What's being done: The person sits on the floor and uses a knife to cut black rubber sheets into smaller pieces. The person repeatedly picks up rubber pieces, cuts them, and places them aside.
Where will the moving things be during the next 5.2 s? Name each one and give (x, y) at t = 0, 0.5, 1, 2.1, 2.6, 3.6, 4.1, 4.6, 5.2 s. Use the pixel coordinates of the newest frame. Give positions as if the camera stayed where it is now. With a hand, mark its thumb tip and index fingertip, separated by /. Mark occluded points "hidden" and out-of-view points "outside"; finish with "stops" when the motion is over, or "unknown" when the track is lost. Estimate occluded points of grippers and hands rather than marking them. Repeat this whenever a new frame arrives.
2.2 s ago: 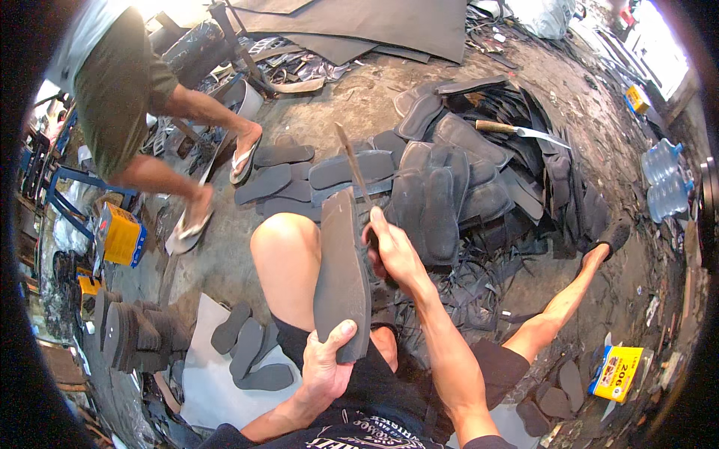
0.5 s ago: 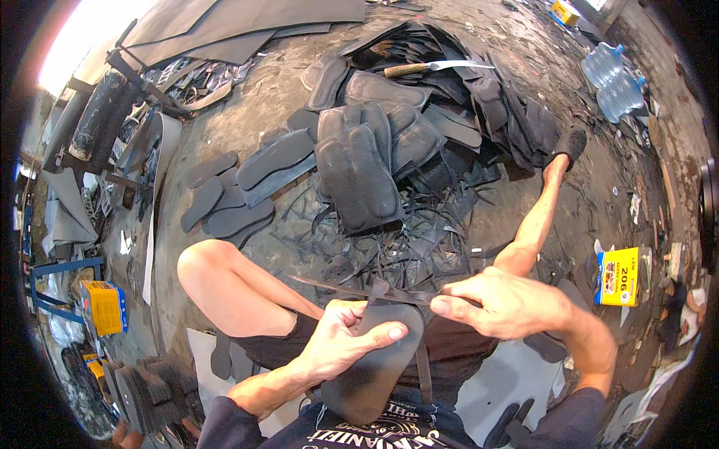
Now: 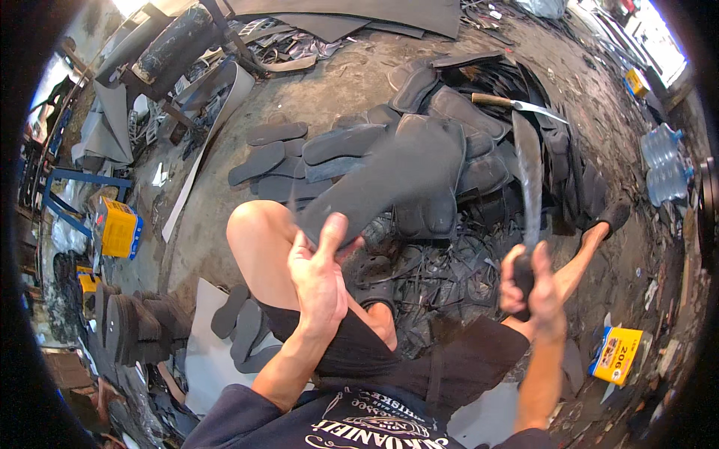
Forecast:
long knife with dark handle: (528, 196) (381, 296) (343, 252) (572, 322) (531, 251) (419, 362) hidden hidden (433, 290)
black rubber sole: (382, 183) (320, 222) (318, 232) hidden hidden hidden hidden hidden hidden
black rubber sole: (440, 202) (440, 202) (440, 202) (433, 191) (484, 189) (302, 237) (307, 239) (331, 247) (409, 312)
black rubber sole: (409, 216) (409, 216) (409, 216) (396, 181) (453, 194) (358, 203) (373, 209) (394, 208) (497, 243)
left hand: (345, 222)/(343, 215) (334, 240)/(343, 240) (330, 266)/(328, 253) (414, 203)/(375, 194) (436, 233)/(431, 217) (329, 249)/(312, 236) (345, 262)/(330, 248) (368, 272)/(350, 256) (394, 261)/(402, 262)
right hand: (544, 238)/(511, 276) (402, 338)/(403, 336) (383, 295)/(384, 304) (539, 324)/(534, 323) (532, 265)/(502, 264) (403, 355)/(411, 346) (369, 294)/(368, 267) (364, 226)/(355, 217) (421, 346)/(424, 333)

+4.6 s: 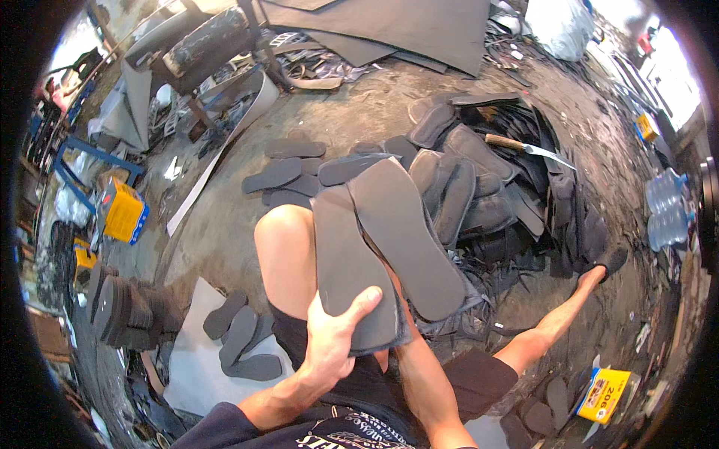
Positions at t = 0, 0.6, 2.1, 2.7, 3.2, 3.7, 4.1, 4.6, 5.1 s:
long knife with dark handle: hidden (433, 320) (464, 264) (375, 297) (388, 199) (420, 330) (433, 262) (445, 295) (447, 272)
black rubber sole: (351, 267) (420, 335) (384, 236) (358, 256) (386, 292) (400, 303) (422, 330) (429, 342) (358, 228)
black rubber sole: (409, 239) (497, 285) stops
left hand: (379, 295)/(363, 278) (401, 288)/(407, 290) (366, 255)/(365, 251) (365, 289)/(359, 269) (384, 340)/(377, 308) (391, 257)/(396, 260) (428, 302)/(423, 292) (434, 356)/(433, 334) (358, 247)/(342, 234)
right hand: (377, 251)/(369, 242) (415, 371)/(419, 360) (475, 308)/(454, 319) (405, 342)/(407, 350) (396, 245)/(389, 257) (435, 335)/(423, 338) (453, 322)/(444, 326) (466, 343)/(455, 360) (466, 322)/(441, 339)

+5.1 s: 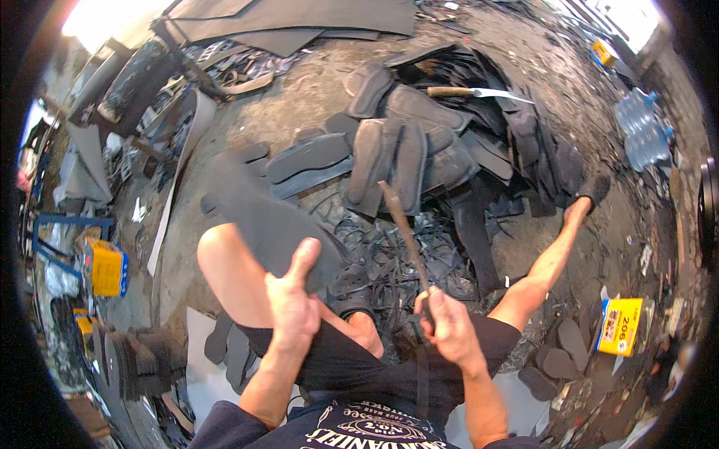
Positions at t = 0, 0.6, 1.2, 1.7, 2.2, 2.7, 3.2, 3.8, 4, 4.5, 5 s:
long knife with dark handle: (408, 241) (311, 247) (564, 314) (560, 335) (403, 320) (384, 309) (461, 196) (404, 294) (412, 252) (455, 263) (443, 259)
black rubber sole: (275, 224) (295, 259) (523, 320) hidden hidden hidden hidden hidden hidden hidden hidden
black rubber sole: (474, 241) (474, 241) (474, 241) (484, 240) (322, 223) (357, 252) (390, 281) (373, 303) (390, 327) (389, 290) (420, 340)
left hand: (302, 240)/(289, 230) (318, 284)/(314, 274) (434, 280)/(431, 257) (482, 255)/(476, 257) (301, 221)/(336, 240) (349, 245)/(348, 254) (383, 283)/(379, 273) (372, 245)/(378, 251) (397, 268)/(395, 267) (414, 283)/(408, 263) (439, 330)/(418, 317)
right hand: (440, 291)/(421, 313) (354, 288)/(358, 299) (534, 336)/(526, 330) (526, 344)/(515, 343) (412, 312)/(402, 312) (418, 337)/(416, 336) (452, 235)/(429, 250) (430, 331)/(425, 328) (437, 304)/(432, 304) (487, 297)/(471, 311) (481, 294)/(466, 310)

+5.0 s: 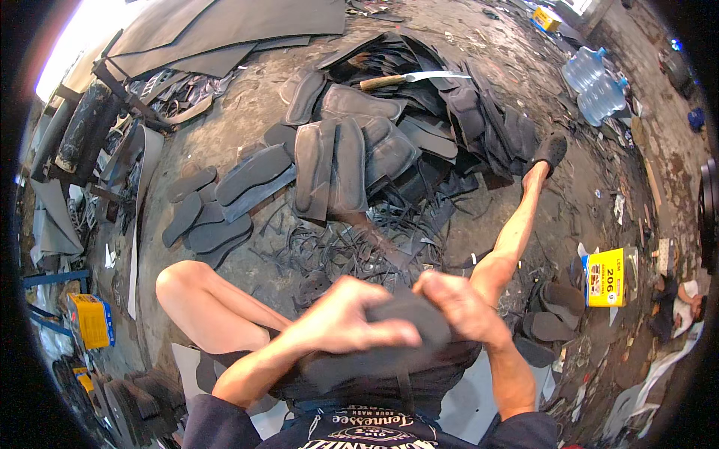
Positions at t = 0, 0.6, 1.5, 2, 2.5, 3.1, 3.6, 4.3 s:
long knife with dark handle: (390, 251) (318, 301) (263, 184) (358, 316) (331, 268) (318, 306) (357, 283) (330, 311)
black rubber sole: (376, 337) (231, 260) (247, 290) (319, 334) (324, 354) (332, 369) (351, 358) (243, 262)
left hand: (396, 323)/(375, 313) (258, 269)/(262, 261) (288, 335)/(292, 322) (297, 276)/(316, 275) (316, 297)/(333, 305) (344, 341)/(351, 332) (336, 310)/(341, 311) (265, 270)/(273, 265)
right hand: (434, 280)/(426, 297) (350, 326)/(359, 326) (283, 215)/(283, 244) (373, 345)/(376, 337) (364, 317)/(370, 314) (386, 320)/(405, 328) (384, 258)/(422, 291) (355, 341)/(362, 336)

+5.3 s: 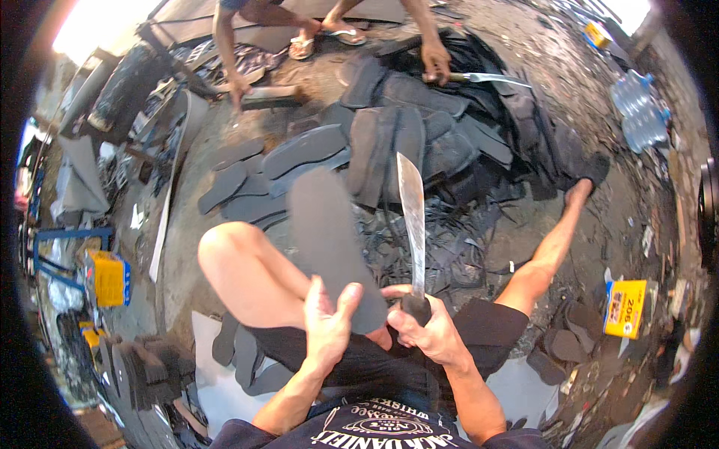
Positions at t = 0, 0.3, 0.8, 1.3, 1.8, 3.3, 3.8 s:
long knife with dark handle: (415, 230) (594, 303) (578, 342) (412, 278) (457, 252) (448, 269) (565, 247)
black rubber sole: (370, 155) (370, 155) (372, 147) (385, 203) (423, 260) (419, 297) (435, 251)
left hand: (363, 290)/(352, 269) (418, 244)/(413, 234) (379, 181)/(348, 154) (382, 209)/(389, 216) (427, 274)/(424, 284) (438, 296)/(429, 272) (388, 259)/(347, 245)
right hand: (397, 305)/(391, 300) (561, 313)/(554, 313) (553, 336)/(546, 335) (450, 308)/(447, 310) (462, 247)/(454, 254) (492, 313)/(484, 325) (496, 280)/(491, 280)

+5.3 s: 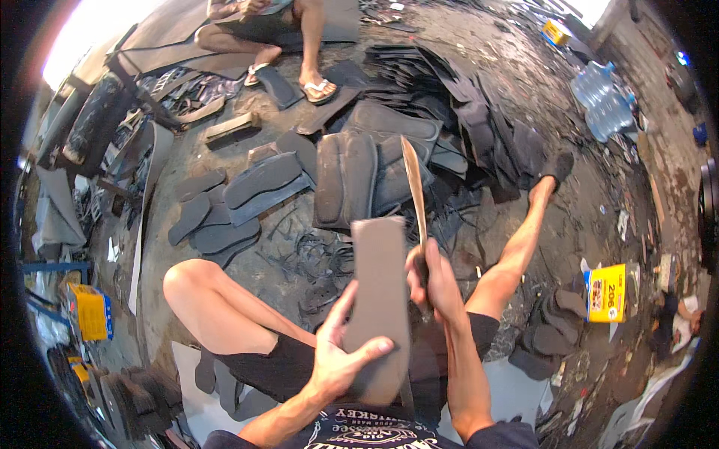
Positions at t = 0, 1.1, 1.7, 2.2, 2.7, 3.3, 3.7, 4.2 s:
long knife with dark handle: (418, 208) (360, 311) (419, 208) (330, 319) (270, 303) (417, 236) (539, 337) (549, 297)
black rubber sole: (376, 309) (360, 376) (276, 208) (251, 267) (246, 278) (360, 288) (569, 309) hidden
black rubber double-sole sheet: (345, 178) (345, 178) (345, 178) (345, 178) (345, 178) (345, 178) (345, 178) (368, 175)
left hand: (393, 338)/(357, 280) (389, 355)/(392, 343) (272, 264)/(267, 257) (269, 278)/(279, 274) (270, 319)/(262, 298) (358, 333)/(391, 342) (366, 221)/(354, 223) (350, 194)/(338, 188)
right hand: (431, 249)/(409, 272) (423, 326)/(434, 333) (437, 255)/(421, 288) (355, 349)/(361, 345) (311, 335)/(321, 330) (384, 286)/(388, 280) (574, 330)/(563, 330) (518, 311)/(506, 310)

